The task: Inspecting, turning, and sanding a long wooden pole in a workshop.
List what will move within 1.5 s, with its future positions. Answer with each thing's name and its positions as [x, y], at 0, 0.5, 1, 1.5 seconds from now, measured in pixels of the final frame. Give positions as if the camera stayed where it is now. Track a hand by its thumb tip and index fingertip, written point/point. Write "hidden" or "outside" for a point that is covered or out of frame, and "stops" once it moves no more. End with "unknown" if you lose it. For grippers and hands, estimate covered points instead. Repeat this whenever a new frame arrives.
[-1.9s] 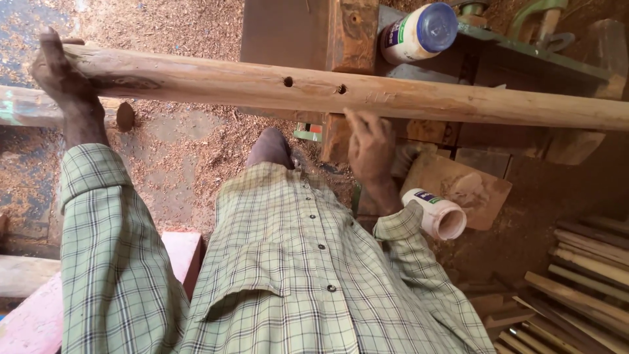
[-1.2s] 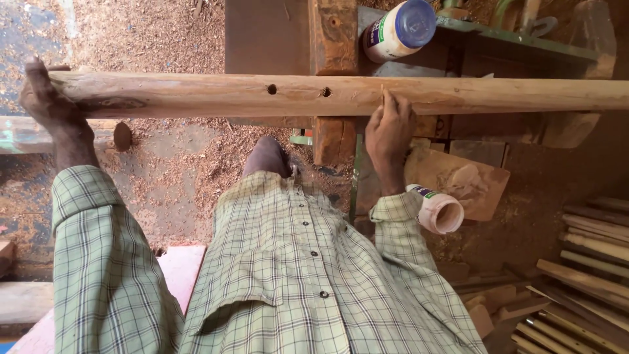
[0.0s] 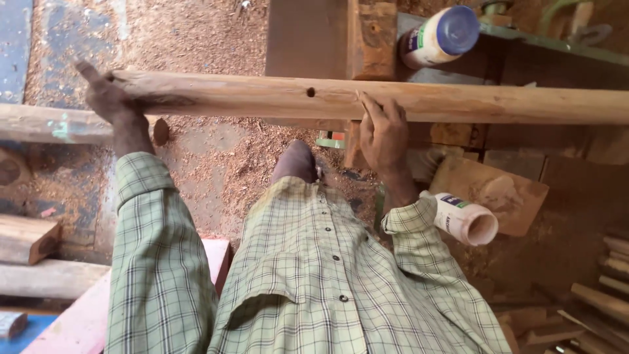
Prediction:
right hand: [365, 118]/[358, 97] [349, 119]/[346, 95] [333, 121]/[330, 92] [320, 129]/[312, 103]

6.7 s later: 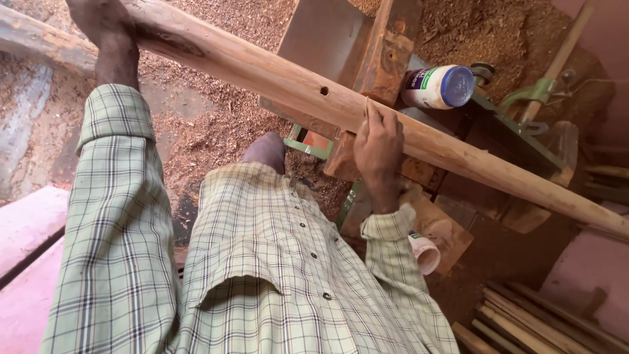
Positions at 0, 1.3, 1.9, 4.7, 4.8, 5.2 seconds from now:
long wooden pole with two drilled holes: hidden [367, 121] [357, 113] hidden [331, 63] [320, 65]
right hand: [362, 123]/[365, 102] [399, 153]/[430, 140] [382, 134]/[404, 117] [437, 229]/[440, 222] [449, 222]/[448, 215] [485, 126]/[484, 112]

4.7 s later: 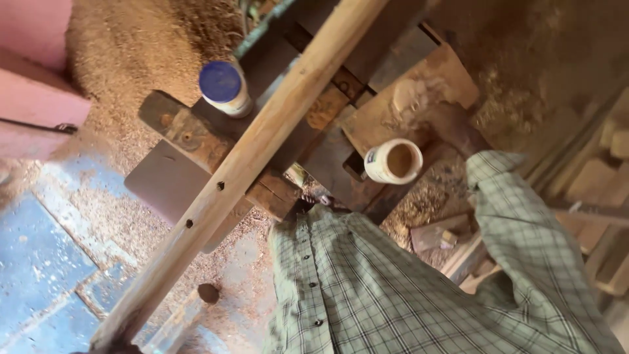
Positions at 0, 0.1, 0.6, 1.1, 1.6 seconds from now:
right hand: [420, 120]/[413, 113] [415, 109]/[407, 105] [303, 79]/[287, 78] [309, 85]/[290, 82] [311, 76]/[298, 74]

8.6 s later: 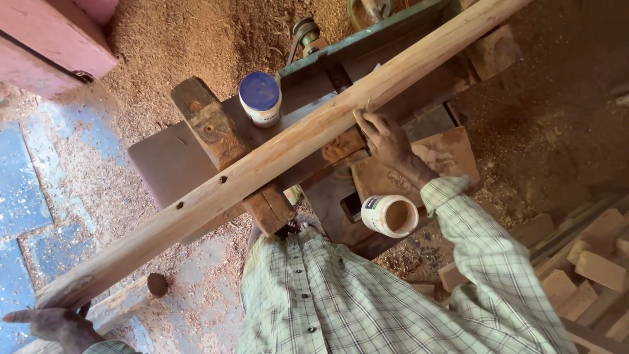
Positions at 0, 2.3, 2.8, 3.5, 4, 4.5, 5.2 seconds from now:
long wooden pole with two drilled holes: [241, 177] hidden [268, 172] [277, 170] [296, 169] [296, 171] [291, 170]
right hand: [370, 132]/[356, 111] [375, 120]/[370, 112] [355, 151]/[354, 121] [372, 121]/[375, 109] [363, 144]/[360, 118] [368, 136]/[369, 116] [346, 153]/[344, 131]

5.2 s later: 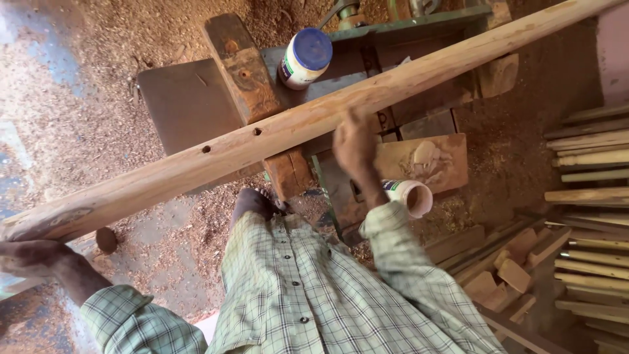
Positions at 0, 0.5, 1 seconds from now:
long wooden pole with two drilled holes: [274, 134] [237, 134] hidden
left hand: outside/[11, 240] [5, 213]/outside unknown
right hand: [343, 124]/[346, 101] [344, 123]/[340, 101] [453, 156]/[452, 146]

